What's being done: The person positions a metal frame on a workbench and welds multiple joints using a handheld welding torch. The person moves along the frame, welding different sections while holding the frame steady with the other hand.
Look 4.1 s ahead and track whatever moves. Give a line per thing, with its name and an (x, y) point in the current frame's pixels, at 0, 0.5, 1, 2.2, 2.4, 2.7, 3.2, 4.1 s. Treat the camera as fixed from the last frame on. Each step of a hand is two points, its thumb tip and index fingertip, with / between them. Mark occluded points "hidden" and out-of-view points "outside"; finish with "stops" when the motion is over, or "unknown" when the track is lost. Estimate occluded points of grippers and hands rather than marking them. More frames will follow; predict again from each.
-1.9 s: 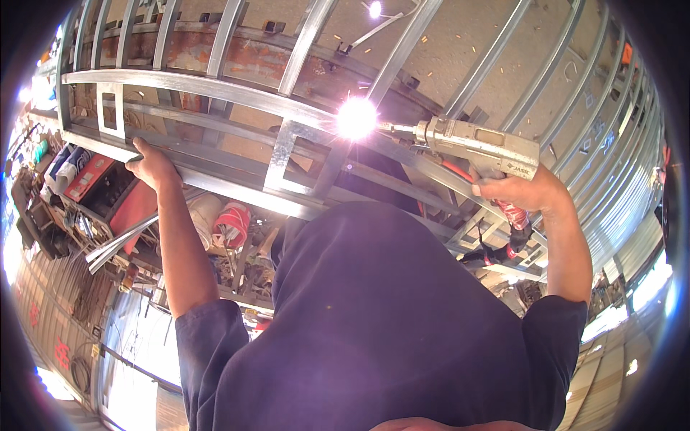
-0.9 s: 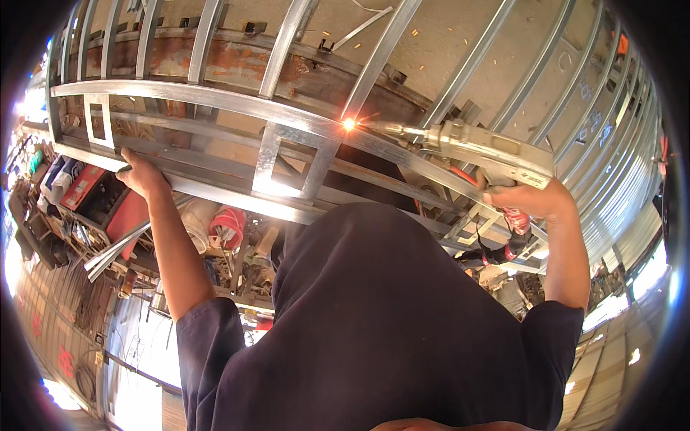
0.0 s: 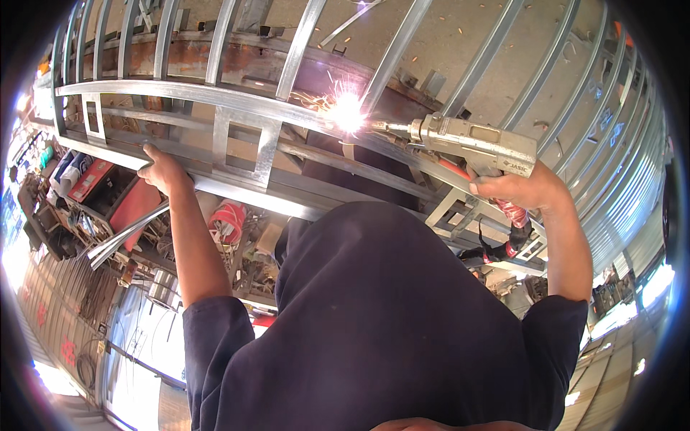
handheld welding torch with red and black cable: (480, 144) (481, 145) (485, 148) (523, 180) (522, 180) (522, 180) stops
right hand: (475, 190)/(467, 155) (476, 189)/(469, 158) (479, 192)/(471, 154) (521, 216)/(509, 183) stops

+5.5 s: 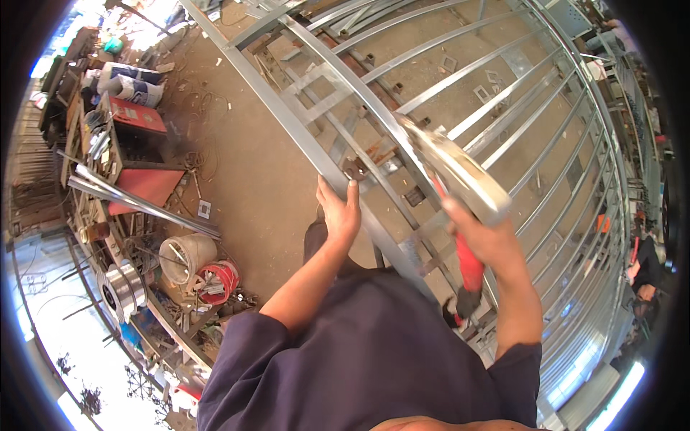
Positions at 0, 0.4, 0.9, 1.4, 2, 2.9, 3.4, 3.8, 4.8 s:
handheld welding torch with red and black cable: (461, 178) (337, 97) (329, 98) (331, 102) (332, 103) (351, 135) (350, 137) (354, 139) (339, 101)
left hand: (353, 180)/(317, 173) (320, 123)/(280, 125) (325, 127)/(285, 126) (326, 126)/(285, 126) unknown
right hand: (446, 202)/(449, 185) (330, 122)/(344, 85) (326, 122)/(336, 79) (332, 128)/(336, 83) (333, 129)/(339, 84) (351, 159)/(360, 113) (350, 160)/(362, 115) (352, 161)/(362, 116) (329, 118)/(327, 107)

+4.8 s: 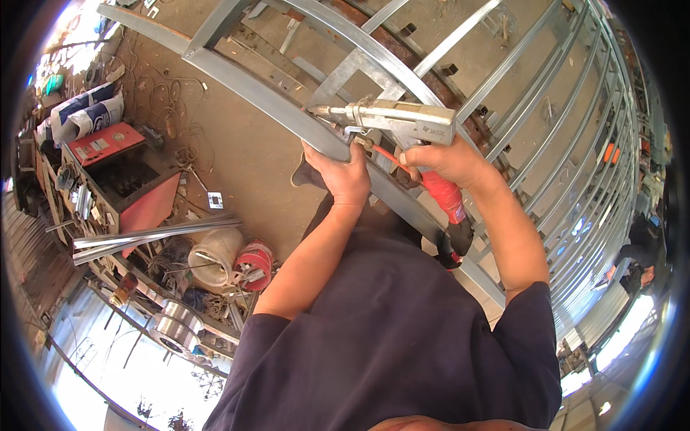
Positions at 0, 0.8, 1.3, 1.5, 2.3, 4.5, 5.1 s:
handheld welding torch with red and black cable: (405, 123) (408, 125) (412, 128) (439, 137) (442, 162) hidden hidden
left hand: (358, 144)/(304, 132) (354, 149)/(307, 129) (352, 148)/(303, 131) (344, 145)/(302, 133) (339, 143)/(302, 131) (327, 143)/(313, 134) (375, 254)/(375, 231)
right hand: (403, 157)/(386, 126) (407, 159)/(388, 130) (412, 164)/(396, 134) (436, 175)/(421, 146) (443, 197)/(434, 177) unknown

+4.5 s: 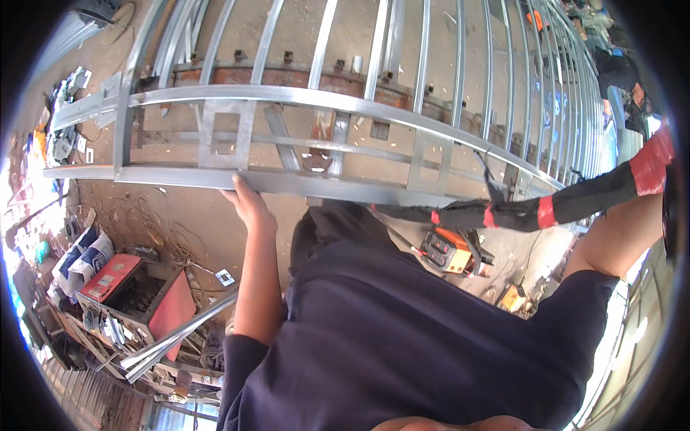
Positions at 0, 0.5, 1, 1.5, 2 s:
left hand: (239, 180)/(233, 179) (342, 244)/(332, 224) (323, 254)/(319, 259) stops

